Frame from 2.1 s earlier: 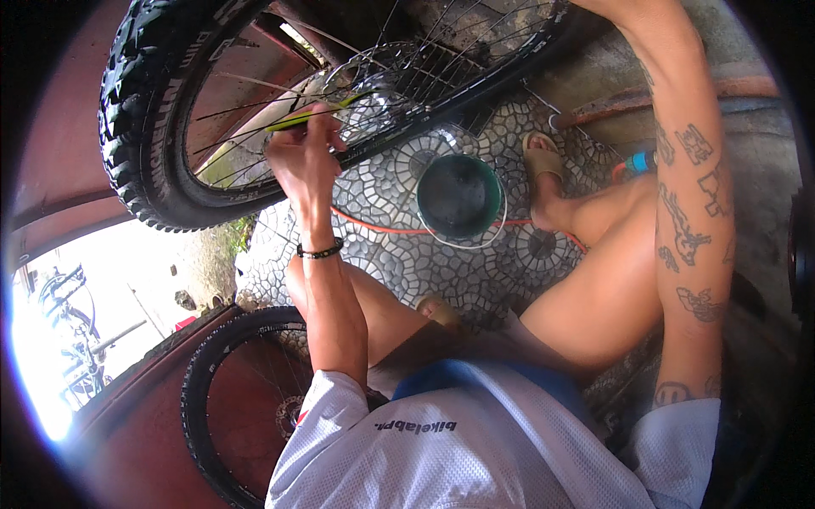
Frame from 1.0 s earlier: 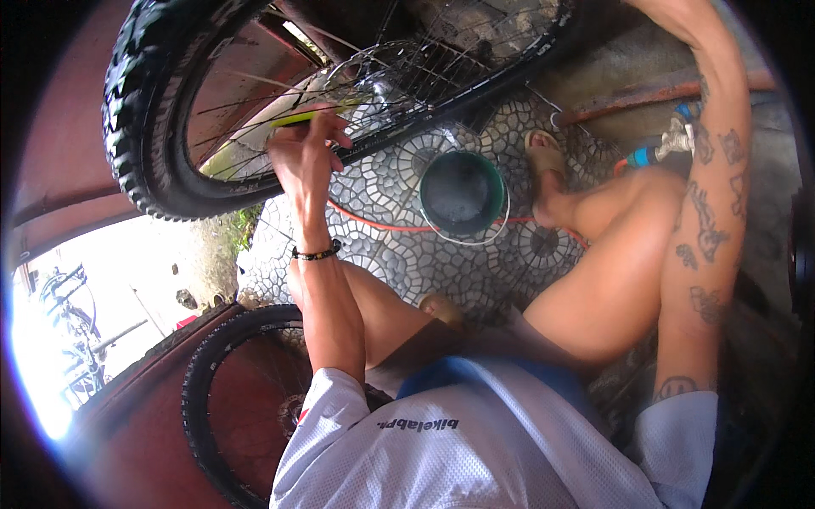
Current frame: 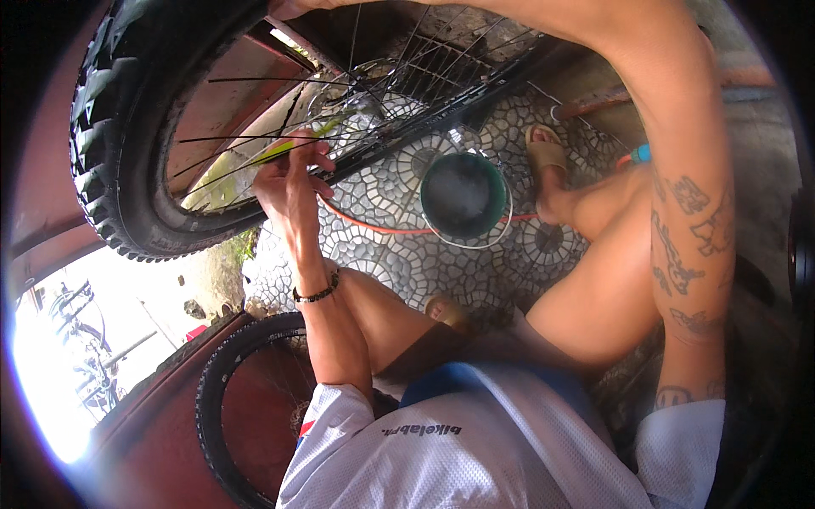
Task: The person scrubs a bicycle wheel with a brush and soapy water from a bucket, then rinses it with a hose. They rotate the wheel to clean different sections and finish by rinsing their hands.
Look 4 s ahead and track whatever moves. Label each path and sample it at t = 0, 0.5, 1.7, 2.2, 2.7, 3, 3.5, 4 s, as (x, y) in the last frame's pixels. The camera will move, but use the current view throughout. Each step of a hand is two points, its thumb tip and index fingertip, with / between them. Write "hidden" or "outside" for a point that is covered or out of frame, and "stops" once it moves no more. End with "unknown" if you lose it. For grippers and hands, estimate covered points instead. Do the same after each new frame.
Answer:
black bicycle wheel with knobby tire: (360, 95) (360, 102) hidden hidden (351, 43) (353, 47) (360, 50) (363, 52)
yellow-green toothbrush: (303, 140) (301, 146) (273, 188) (331, 110) (339, 95) (353, 89) (357, 100) (352, 105)
left hand: (302, 138)/(312, 141) (311, 142)/(317, 138) (279, 178)/(278, 167) (334, 110)/(331, 101) (339, 95)/(346, 87) (350, 98)/(357, 90) (360, 103)/(366, 95) (349, 104)/(354, 97)

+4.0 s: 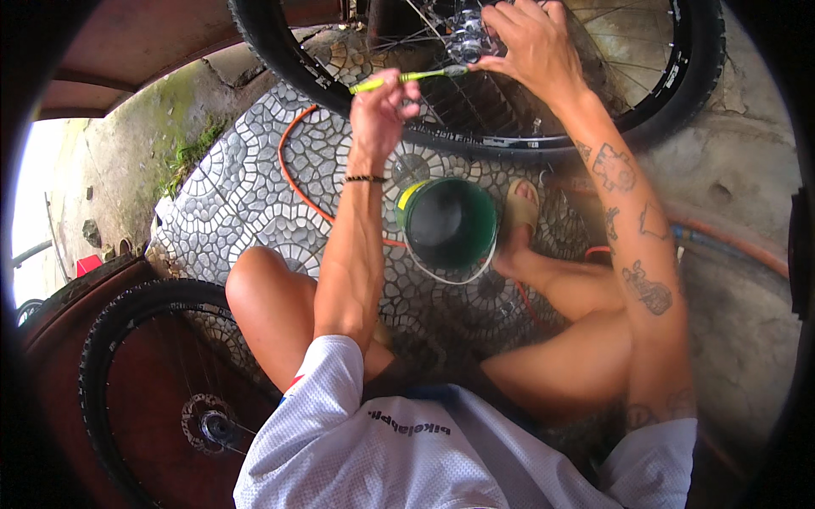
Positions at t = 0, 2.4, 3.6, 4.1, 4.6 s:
black bicycle wheel with knobby tire: (469, 36) hidden (84, 221) (225, 210) (568, 98)
yellow-green toothbrush: (407, 78) (504, 222) (435, 261) stops
left hand: (387, 73)/(393, 70) (473, 217)/(496, 207) unknown

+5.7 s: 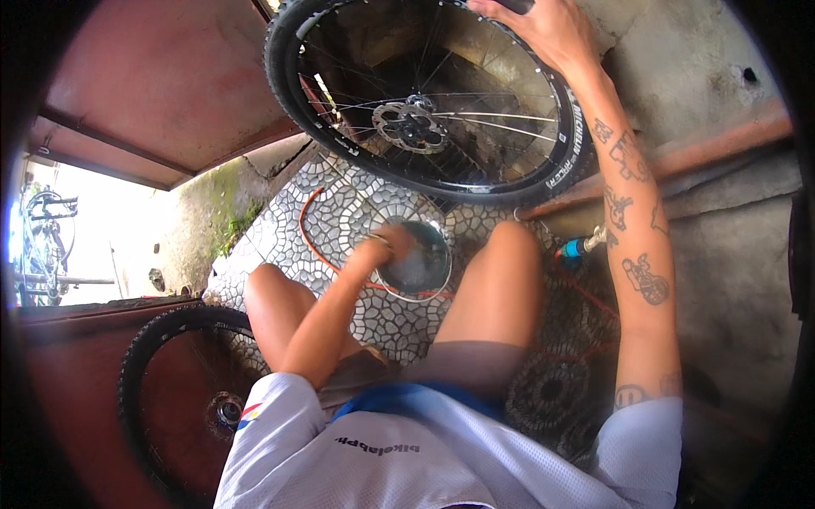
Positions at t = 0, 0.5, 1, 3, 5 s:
black bicycle wheel with knobby tire: (415, 115) (411, 117) (376, 124) hidden (373, 146)
yellow-green toothbrush: hidden hidden hidden (320, 158) (292, 142)
left hand: (402, 244)/(401, 243) (420, 260)/(417, 260) (420, 256)/(419, 253) (370, 141)/(364, 133) (285, 143)/(283, 140)
right hand: (478, 2)/outside (519, 35)/outside (429, 13)/outside unknown

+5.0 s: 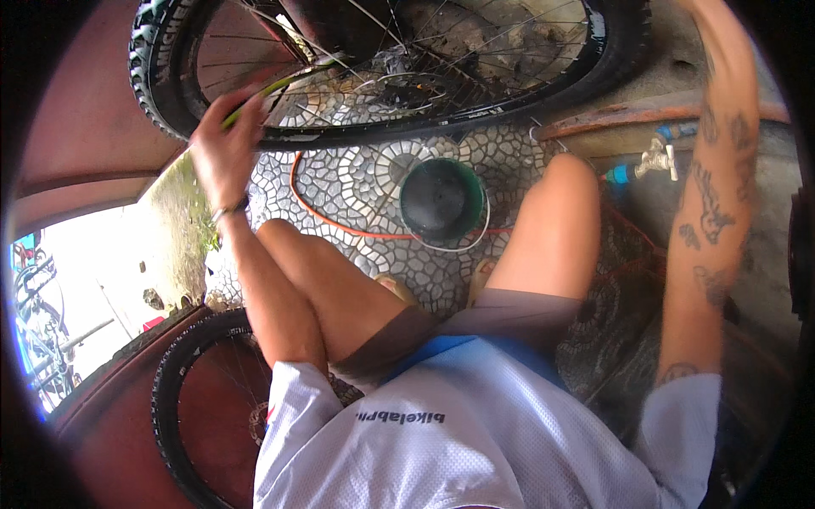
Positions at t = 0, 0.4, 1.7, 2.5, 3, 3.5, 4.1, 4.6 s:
black bicycle wheel with knobby tire: (401, 70) (423, 69) hidden hidden (430, 55) (422, 50) (430, 46) (423, 50)
yellow-green toothbrush: (278, 87) hidden (367, 61) (339, 74) (359, 62) (249, 83) (332, 38) (349, 35)
left hand: (261, 96)/(257, 93) (440, 190)/(437, 195) (350, 66)/(347, 63) (319, 80)/(315, 79) (371, 64)/(369, 56) (237, 91)/(234, 88) (332, 38)/(330, 30) (346, 39)/(343, 26)

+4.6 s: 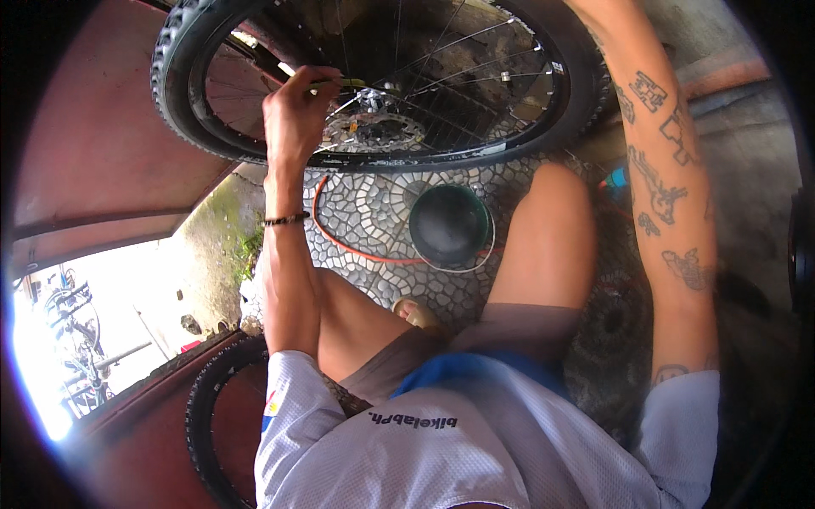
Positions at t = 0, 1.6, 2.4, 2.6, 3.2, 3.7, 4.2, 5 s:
black bicycle wheel with knobby tire: (372, 106) hidden hidden (417, 53) (428, 19) (403, 74) (428, 83) (411, 82)
yellow-green toothbrush: (336, 84) (377, 140) (387, 125) (378, 129) hidden hidden (368, 103) (313, 107)
left hand: (333, 88)/(330, 77) (369, 154)/(368, 145) (385, 123)/(387, 124) (380, 130)/(378, 132) (384, 137)/(382, 131) (386, 130)/(383, 125) (361, 114)/(358, 110) (308, 103)/(303, 98)

